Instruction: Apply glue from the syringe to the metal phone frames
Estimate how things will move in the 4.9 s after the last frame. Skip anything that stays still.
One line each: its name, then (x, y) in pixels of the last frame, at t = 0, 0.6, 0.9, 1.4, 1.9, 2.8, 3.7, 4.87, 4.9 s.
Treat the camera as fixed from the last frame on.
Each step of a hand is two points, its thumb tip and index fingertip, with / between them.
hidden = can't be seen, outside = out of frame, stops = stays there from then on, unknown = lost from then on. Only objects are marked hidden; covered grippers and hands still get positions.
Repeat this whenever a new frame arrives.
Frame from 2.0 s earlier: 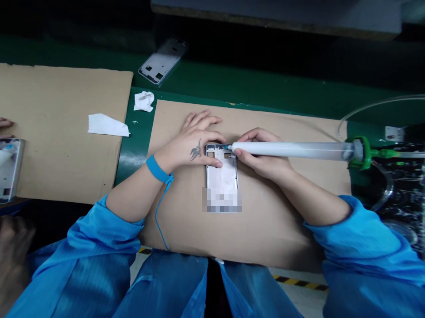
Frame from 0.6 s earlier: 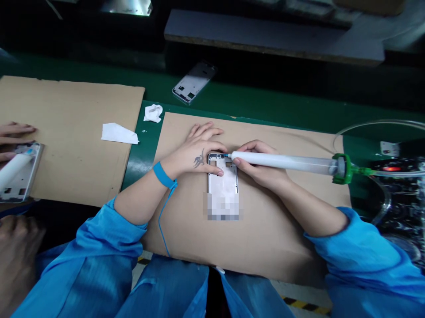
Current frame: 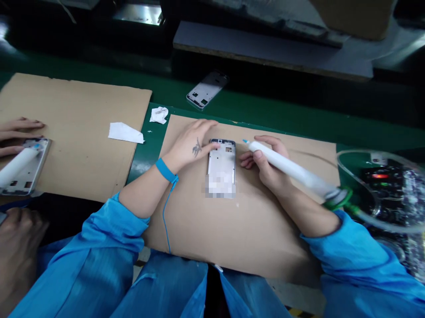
white glue syringe with green clamp: (292, 170) (252, 183) (245, 179) (244, 174) (223, 99) (262, 115) (245, 186) (277, 166) (277, 166)
metal phone frame: (221, 168) (220, 155) (364, 121) stops
metal phone frame: (207, 89) (207, 89) (207, 89) (207, 89) (228, 97) (253, 105) (223, 180) (222, 189) (222, 189)
left hand: (222, 146)/(217, 127) (200, 137)/(214, 131) (203, 138)/(212, 128) (204, 139)/(211, 128) (206, 145)/(214, 139) (203, 143)/(208, 135) (220, 163)/(223, 137) (217, 173)/(214, 155) (217, 173)/(214, 155)
right hand: (250, 154)/(252, 144) (229, 163)/(230, 148) (232, 159)/(231, 145) (222, 159)/(219, 147) (214, 102)/(248, 83) (252, 120)/(278, 95) (228, 181)/(229, 160) (226, 160)/(233, 156) (226, 160)/(233, 156)

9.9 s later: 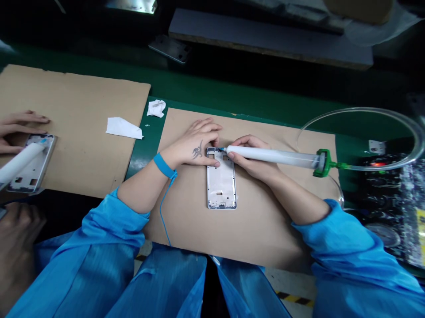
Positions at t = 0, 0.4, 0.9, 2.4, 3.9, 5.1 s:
white glue syringe with green clamp: (275, 156) (277, 157) (283, 157) (265, 181) (225, 91) (246, 159)
metal phone frame: (221, 178) (221, 178) (220, 179) (213, 180) (320, 112) (320, 112)
metal phone frame: (170, 49) (170, 49) (170, 49) (170, 49) (213, 59) (225, 147)
left hand: (219, 169)/(214, 149) (219, 169)/(214, 149) (218, 169)/(214, 149) (200, 130)/(196, 114) (211, 146)/(205, 117) (215, 155)/(218, 119)
right hand: (224, 154)/(232, 148) (225, 153)/(233, 148) (227, 153)/(236, 149) (227, 166)/(226, 148) (219, 86)/(230, 67) (230, 155)/(244, 130)

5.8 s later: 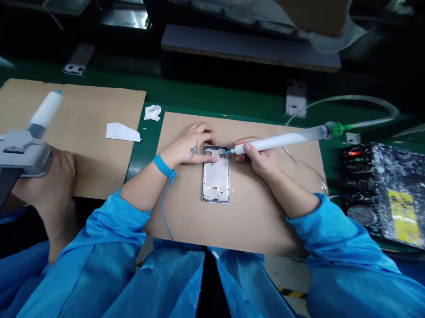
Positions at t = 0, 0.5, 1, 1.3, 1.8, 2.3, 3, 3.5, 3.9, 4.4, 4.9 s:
white glue syringe with green clamp: (282, 140) (267, 152) (265, 153) (267, 153) (268, 153) (269, 153) (272, 152) (273, 151) (273, 151) (272, 150) (269, 151)
right hand: (239, 146)/(233, 143) (224, 151)/(231, 146) stops

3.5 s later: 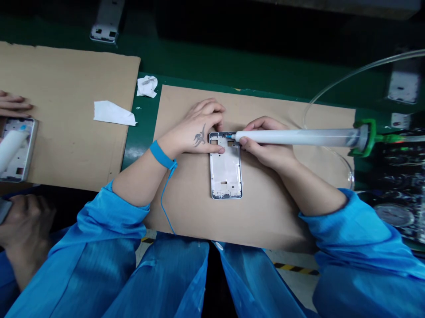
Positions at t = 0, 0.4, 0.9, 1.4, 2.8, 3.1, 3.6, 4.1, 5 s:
white glue syringe with green clamp: (300, 137) (300, 137) (299, 137) (295, 137) hidden (244, 152) (187, 73) (191, 62) (258, 151)
metal phone frame: (225, 165) (225, 166) (225, 165) (225, 165) hidden (378, 37) stops
metal phone frame: (108, 20) (108, 20) (108, 20) (108, 20) (108, 20) (108, 20) (108, 20) (158, 9) (242, 137)
left hand: (225, 157)/(219, 133) (225, 156)/(219, 134) (223, 156)/(219, 134) (223, 156)/(218, 134) (203, 117)/(200, 97) (199, 115)/(200, 95) (202, 120)/(201, 104) (203, 120)/(203, 101) (192, 121)/(206, 128)

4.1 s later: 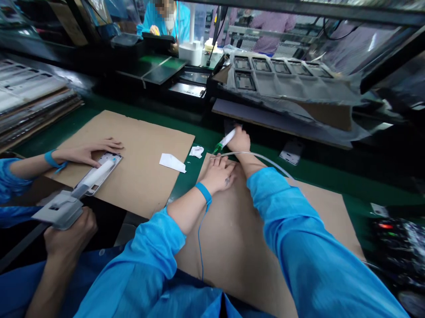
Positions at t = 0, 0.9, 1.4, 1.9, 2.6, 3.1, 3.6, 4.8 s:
white glue syringe with green clamp: (226, 140) (280, 209) (319, 199) (311, 205) (307, 205) (310, 205) (311, 205) (317, 206)
metal phone frame: (229, 126) (272, 191) (269, 213) (267, 211) stops
left hand: (233, 176)/(233, 163) (226, 175)/(235, 181) (246, 201)/(245, 184) (247, 203)/(246, 187) (248, 203)/(245, 187) (250, 205)/(245, 187) stops
right hand: (224, 138)/(233, 126) (266, 197)/(261, 182) (298, 187)/(277, 175) (263, 193)/(265, 191) (258, 193)/(262, 189) (258, 194)/(263, 191) (259, 195)/(264, 192) (261, 194)/(266, 193)

